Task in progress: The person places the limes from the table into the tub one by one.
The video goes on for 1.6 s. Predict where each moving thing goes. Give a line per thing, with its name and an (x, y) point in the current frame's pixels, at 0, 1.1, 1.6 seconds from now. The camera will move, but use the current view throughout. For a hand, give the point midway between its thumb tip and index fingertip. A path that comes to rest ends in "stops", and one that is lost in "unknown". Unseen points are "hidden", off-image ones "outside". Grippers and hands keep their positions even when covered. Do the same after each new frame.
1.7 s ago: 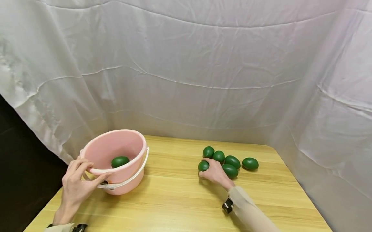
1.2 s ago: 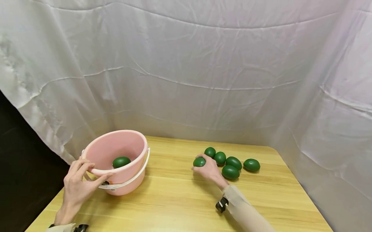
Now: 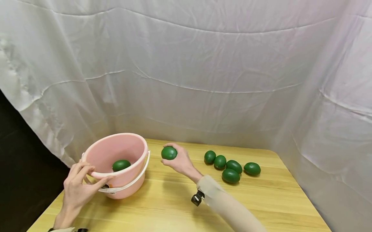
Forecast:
green lime: (169, 153) (144, 148) (140, 147)
right hand: (164, 153) (139, 148) (137, 148)

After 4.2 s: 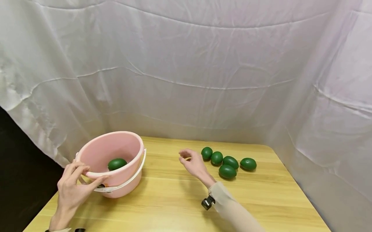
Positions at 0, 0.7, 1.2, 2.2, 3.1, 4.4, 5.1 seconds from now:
green lime: (228, 172) (228, 172) (228, 172) (222, 173) (218, 167) (195, 152) (174, 148)
right hand: (180, 155) (204, 156) (219, 160) (220, 171) (214, 165) (190, 152) (168, 149)

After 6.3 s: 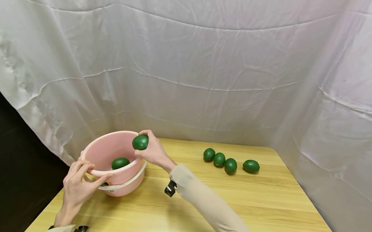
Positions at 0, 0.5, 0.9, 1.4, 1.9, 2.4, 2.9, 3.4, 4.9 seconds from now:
right hand: (138, 143) (133, 146) (132, 147) (131, 149) (137, 146) (154, 147) (172, 152) (194, 154) (228, 162)

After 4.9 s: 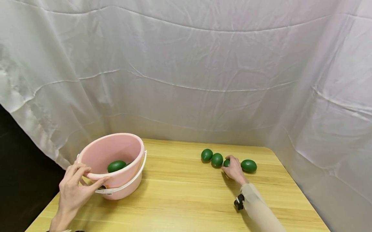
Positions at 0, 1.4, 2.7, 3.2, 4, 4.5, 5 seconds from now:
green lime: (227, 164) (222, 154) (187, 156) (174, 155) (153, 146) (141, 145) (137, 146)
right hand: (225, 163) (220, 152) (183, 155) (169, 154) (148, 146) (138, 146) (134, 147)

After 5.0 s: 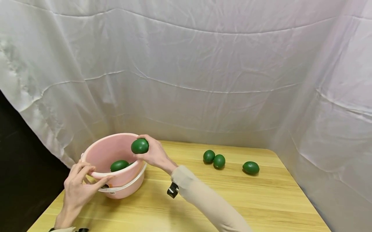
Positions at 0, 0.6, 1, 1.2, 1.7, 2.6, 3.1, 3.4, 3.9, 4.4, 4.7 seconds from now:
green lime: (140, 146) (129, 164) stops
right hand: (137, 147) (137, 148) (139, 149) (142, 149) (154, 151) (175, 155) (192, 157) (203, 157) (222, 155) (241, 155) (247, 157)

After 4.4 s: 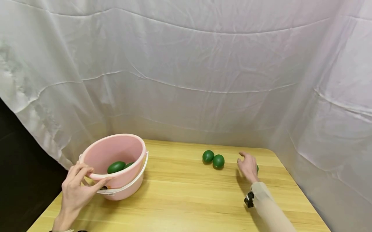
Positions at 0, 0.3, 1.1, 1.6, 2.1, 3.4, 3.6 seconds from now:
green lime: (256, 169) (253, 168) (246, 165) (242, 163) (233, 155) (168, 144) (159, 143)
right hand: (240, 155) (246, 156) (244, 164) (239, 163) (230, 153) (164, 145) (154, 145)

